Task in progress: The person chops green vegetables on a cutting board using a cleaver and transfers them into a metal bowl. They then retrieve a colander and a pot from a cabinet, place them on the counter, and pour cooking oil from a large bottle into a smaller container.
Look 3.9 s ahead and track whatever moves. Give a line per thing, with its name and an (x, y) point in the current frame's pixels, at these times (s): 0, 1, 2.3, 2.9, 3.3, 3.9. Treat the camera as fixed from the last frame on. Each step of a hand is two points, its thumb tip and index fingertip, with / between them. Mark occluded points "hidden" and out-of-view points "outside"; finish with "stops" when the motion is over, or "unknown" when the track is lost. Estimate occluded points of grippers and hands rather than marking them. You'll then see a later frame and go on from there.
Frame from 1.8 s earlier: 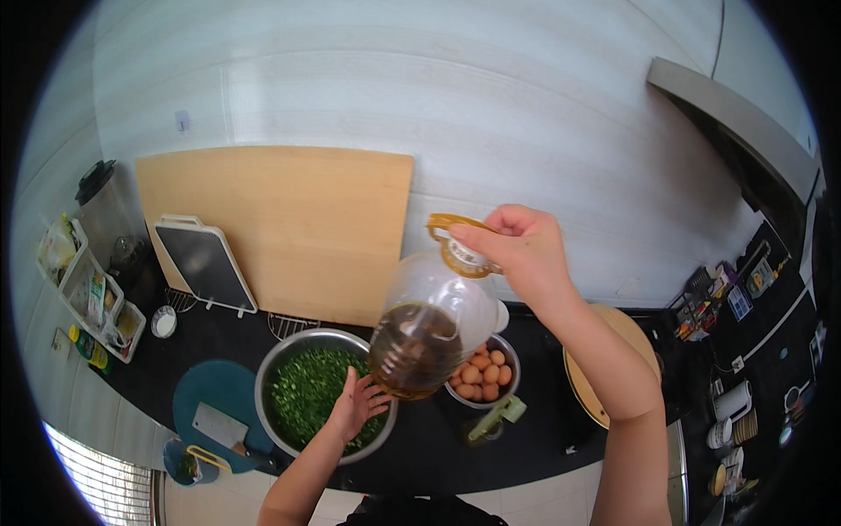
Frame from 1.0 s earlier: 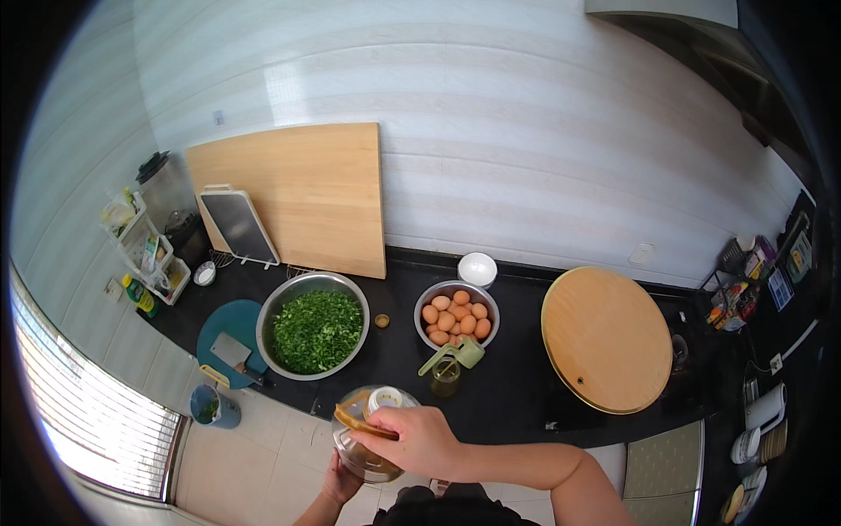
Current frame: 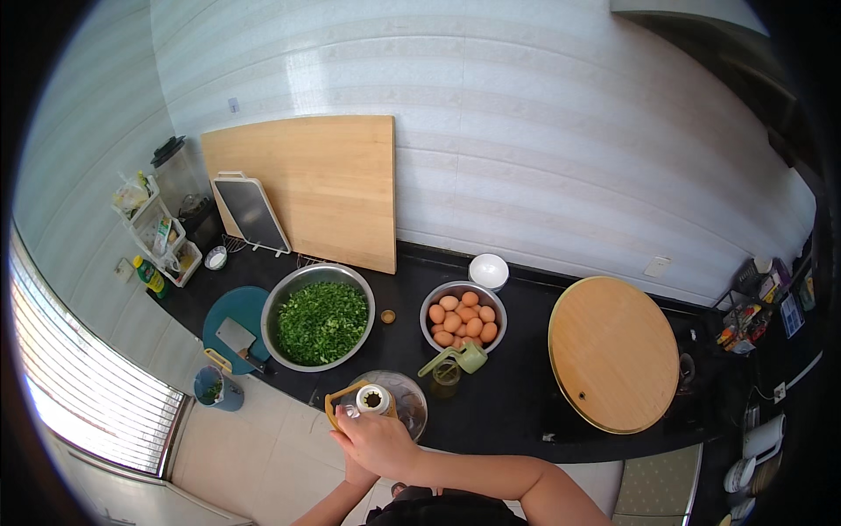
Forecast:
left hand: (397, 444)/(356, 409) (401, 454)/(332, 405) (390, 444)/(334, 384) stops
right hand: (332, 436)/(346, 425) (472, 371)/(471, 343) (465, 363)/(473, 345) (465, 359)/(478, 354) (452, 345)/(472, 346) (457, 354)/(472, 352)

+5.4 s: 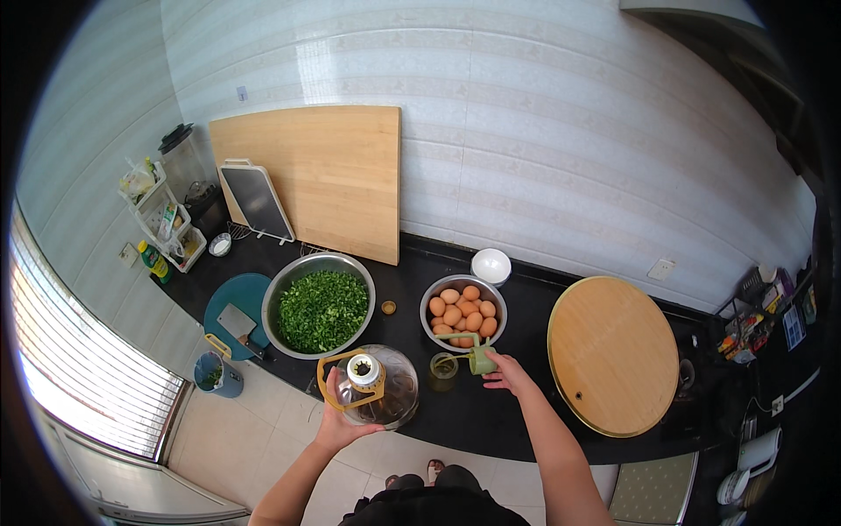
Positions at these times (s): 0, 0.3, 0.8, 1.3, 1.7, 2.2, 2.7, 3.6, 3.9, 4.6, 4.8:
green oil sprayer top with tube: (477, 355) (472, 349) (461, 339) (465, 337) (466, 335) (467, 331) (468, 330) (471, 333) stops
right hand: (487, 351)/(485, 358) (482, 343)/(480, 349) (474, 333)/(478, 345) (479, 331)/(482, 345) (479, 327)/(481, 341) (480, 326)/(483, 336) (479, 325)/(482, 334) (480, 332)/(481, 341) (486, 331)/(492, 335) (489, 333)/(498, 337) (495, 334)/(508, 338)

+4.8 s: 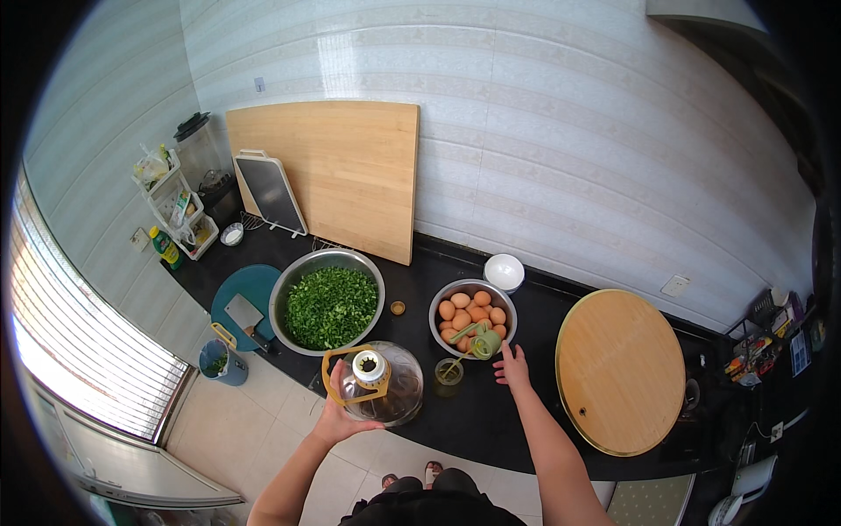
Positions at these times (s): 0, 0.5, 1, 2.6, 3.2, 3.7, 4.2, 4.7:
large cooking oil bottle: (380, 383) (377, 382) (376, 384) (358, 424) (361, 420) stops
left hand: (382, 429)/(340, 361) (384, 428)/(330, 362) (344, 410)/(336, 384) (291, 443)/(302, 437) (290, 435)/(293, 432) (287, 433)/(290, 431) (285, 433)/(288, 435) (286, 430)/(284, 436)
right hand: (503, 342)/(516, 346) (402, 413)/(399, 394) (335, 401)/(347, 393) (388, 433)/(410, 405) (406, 418)/(420, 398) (407, 415)/(422, 395) stops

